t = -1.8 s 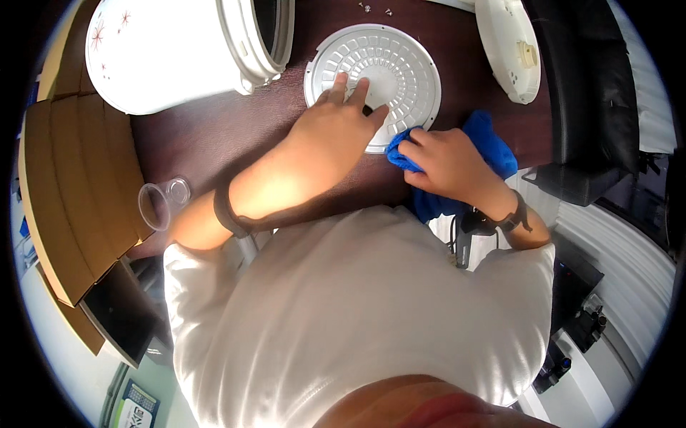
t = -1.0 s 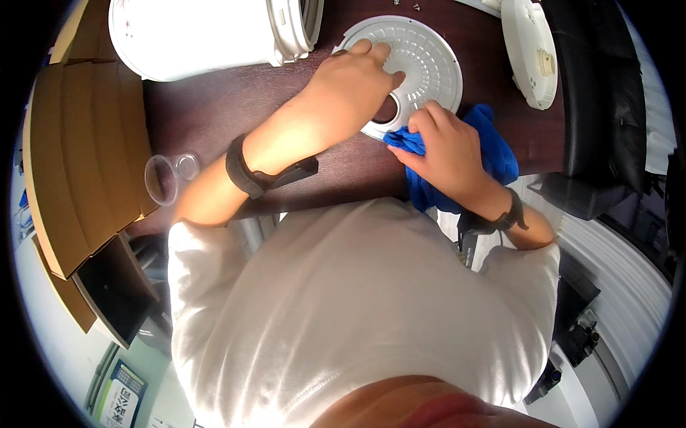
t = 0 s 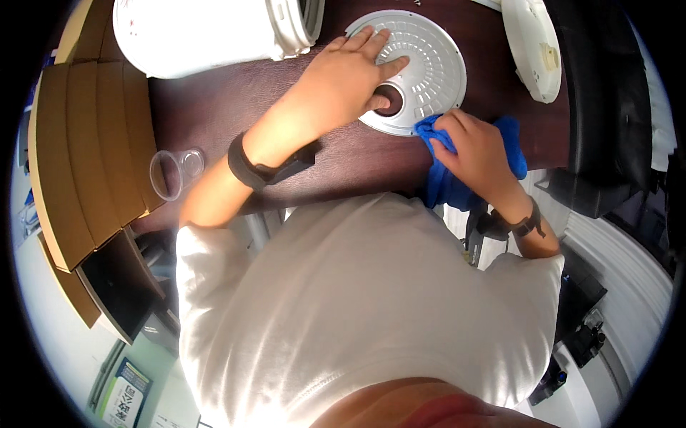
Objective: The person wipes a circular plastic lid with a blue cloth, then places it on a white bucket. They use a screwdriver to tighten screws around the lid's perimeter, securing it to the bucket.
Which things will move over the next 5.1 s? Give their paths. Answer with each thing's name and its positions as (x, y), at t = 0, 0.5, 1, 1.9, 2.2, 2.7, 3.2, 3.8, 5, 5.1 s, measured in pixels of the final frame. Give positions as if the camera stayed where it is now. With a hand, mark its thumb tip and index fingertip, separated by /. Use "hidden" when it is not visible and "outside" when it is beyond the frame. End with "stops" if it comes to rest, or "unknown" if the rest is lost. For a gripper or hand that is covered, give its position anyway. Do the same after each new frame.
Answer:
round silver lid with a hole: (408, 71) (403, 67) (409, 60) (404, 27) (409, 22) (423, 55) (423, 61) (411, 65) (381, 21) (382, 22)
blue cloth: (456, 180) (478, 159) (522, 113) (432, 141) (465, 89) (486, 118) (482, 168) (491, 125) (443, 133) (441, 135)
left hand: (380, 94)/(408, 58) (367, 112)/(388, 85) (368, 114)/(394, 89) (352, 51)/(371, 30) (420, 45)/(406, 36) (419, 52)/(393, 51) (416, 50)/(393, 47) (403, 103)/(401, 81) (398, 149)/(388, 134) (398, 150)/(388, 135)
right hand: (436, 140)/(443, 129) (478, 114)/(489, 102) (551, 51)/(571, 27) (379, 80)/(374, 69) (364, 83)/(356, 74) (409, 130)/(410, 126) (470, 123)/(466, 112) (496, 61)/(487, 41) (353, 72)/(343, 66) (353, 77)/(343, 70)

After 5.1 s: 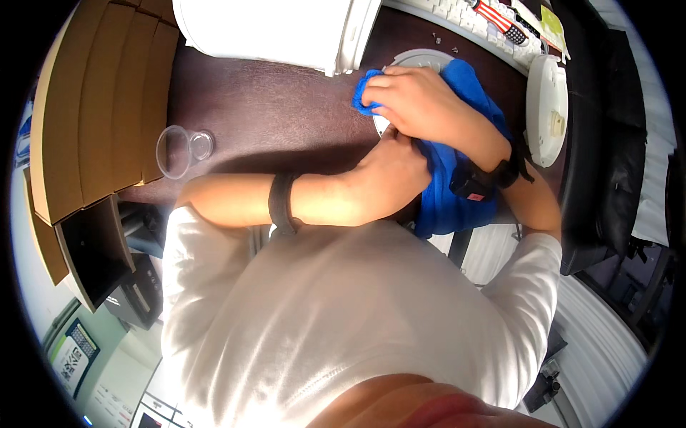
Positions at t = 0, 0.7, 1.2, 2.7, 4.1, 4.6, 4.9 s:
round silver lid with a hole: (418, 59) (387, 105) (400, 96) (396, 94) (403, 91) (424, 99) (428, 103)
blue cloth: (446, 177) (446, 159) (459, 171) (449, 161) (447, 161) (461, 168) (472, 186)
left hand: (402, 182)/(395, 165) (399, 176)/(396, 162) (404, 170)/(415, 139) stops
right hand: (379, 103)/(372, 95) (384, 82)/(376, 72) (421, 94)/(421, 84) (409, 66)/(412, 57) (422, 65)/(428, 61) (462, 84)/(467, 80) (481, 122)/(488, 124)

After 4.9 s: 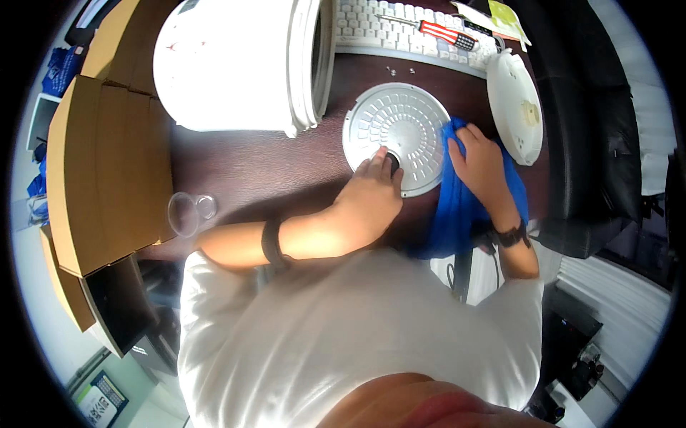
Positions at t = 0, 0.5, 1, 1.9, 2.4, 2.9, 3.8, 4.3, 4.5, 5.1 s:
round silver lid with a hole: (398, 135) (399, 134) (399, 137) (368, 110) (335, 90) (318, 62) (348, 18) (351, 8) (346, 5) (353, 12)
blue cloth: (461, 201) (487, 206) (461, 215) (446, 187) (468, 173) (449, 167) (447, 160) stops
white plastic outer cover: (516, 107) (516, 107) (516, 107) (516, 107) (516, 107) (516, 107) (518, 106) (533, 76) (538, 56) (525, 71)
left hand: (384, 206)/(393, 168) (376, 191)/(389, 165) (377, 191)/(396, 174) (319, 129)/(324, 110) (250, 127)/(249, 96) (219, 99)/(218, 68) (223, 23)/outside (232, 15)/outside (220, 12)/outside (232, 22)/outside
right hand: (453, 140)/(459, 139) (423, 205)/(428, 199) (468, 163)/(471, 159) (434, 114)/(440, 107) (477, 51)/(483, 41) (442, 53)/(449, 41) (495, 147)/(509, 133) (523, 117)/(534, 111) (531, 87)/(540, 79) (524, 118)/(529, 108)

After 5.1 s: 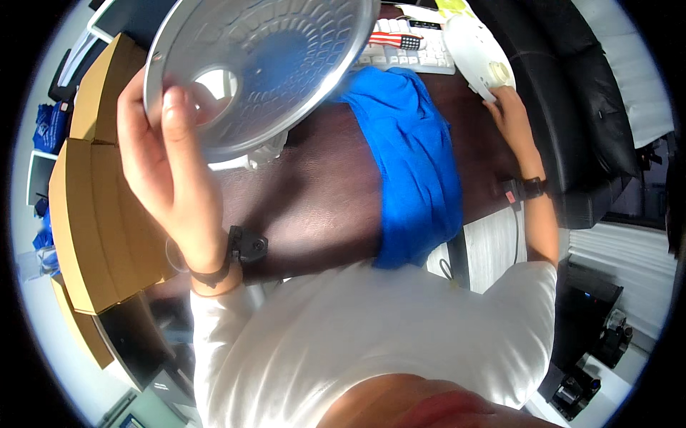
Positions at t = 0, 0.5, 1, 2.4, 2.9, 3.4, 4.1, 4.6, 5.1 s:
round silver lid with a hole: (263, 59) (283, 78) (345, 72) (420, 76) (278, 133) (272, 132) (262, 128) (326, 39) (373, 30)
white bucket-shaped cooker body: (257, 155) (257, 155) (257, 155) (213, 121) (200, 116) (200, 111) (206, 107) (211, 111) (217, 112)
left hand: (170, 97)/(169, 65) (200, 86)/(199, 60) (247, 82)/(230, 30) (220, 139)/(190, 96) (198, 164)/(190, 110) (222, 161)/(195, 120) (214, 157)/(190, 121) (206, 155)/(184, 117) (200, 167)/(169, 123)
right hand: (487, 102)/(491, 91) (476, 88)/(484, 63) (403, 32)/(385, 30) (393, 50)/(378, 70) (317, 62)/(301, 74) (308, 71)/(301, 78) (298, 76)/(309, 72) (382, 59)/(373, 67) (413, 50)/(397, 53)

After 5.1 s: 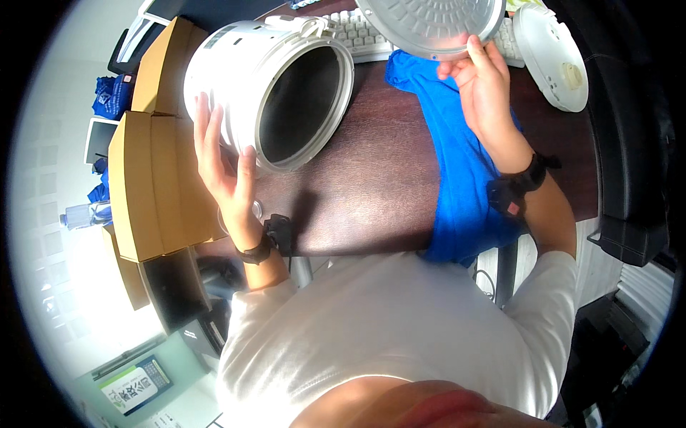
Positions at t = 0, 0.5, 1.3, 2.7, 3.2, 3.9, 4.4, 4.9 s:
round silver lid with a hole: (431, 13) (379, 55) (390, 53) (404, 46) (400, 58) (394, 68) (409, 55) (423, 35)
white bucket-shaped cooker body: (268, 92) (259, 100) (256, 108) (261, 117) (270, 105) (279, 94) (273, 98) (301, 107)
left hand: (250, 143)/(220, 102) (245, 124)/(239, 81) (269, 115)/(245, 62) (282, 181)/(215, 155) (289, 161)/(215, 122) (283, 125)/(231, 73) (238, 124)/(232, 63) (295, 117)/(317, 28)
right hand: (475, 36)/(458, 38) (431, 79)/(416, 83) (434, 70)/(420, 70) (449, 67)/(433, 69) (445, 66)/(430, 67) (445, 67)/(432, 61) (448, 66)/(433, 69) (456, 63)/(442, 65)

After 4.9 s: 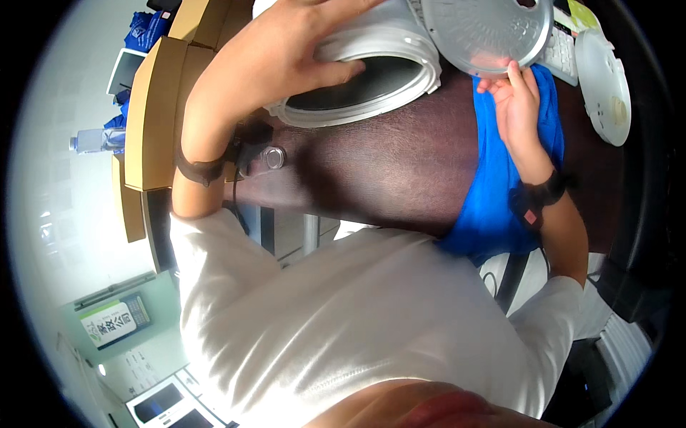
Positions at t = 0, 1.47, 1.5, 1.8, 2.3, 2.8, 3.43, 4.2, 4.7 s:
round silver lid with a hole: (488, 24) (492, 8) (491, 8) (498, 20) (410, 70) (415, 69) (384, 63) (364, 56) (366, 55)
white bucket-shaped cooker body: (359, 53) (295, 57) (298, 55) (312, 45) (291, 36) (287, 38) (300, 28) (302, 22) (307, 23)
left hand: (349, 63)/outside (252, 72)/(239, 29) (254, 68)/(243, 24) (307, 48)/outside (279, 52)/(283, 17) (322, 69)/(302, 15) (324, 65)/(318, 14) (317, 65)/(313, 17) (317, 76)/(339, 40)
right hand: (514, 59)/(500, 58) (518, 58)/(505, 58) (518, 58)/(505, 58) (504, 65)/(484, 57) (439, 108)/(430, 103) (430, 113)/(419, 115) (402, 110)/(389, 130) (407, 18)/outside (408, 4)/outside

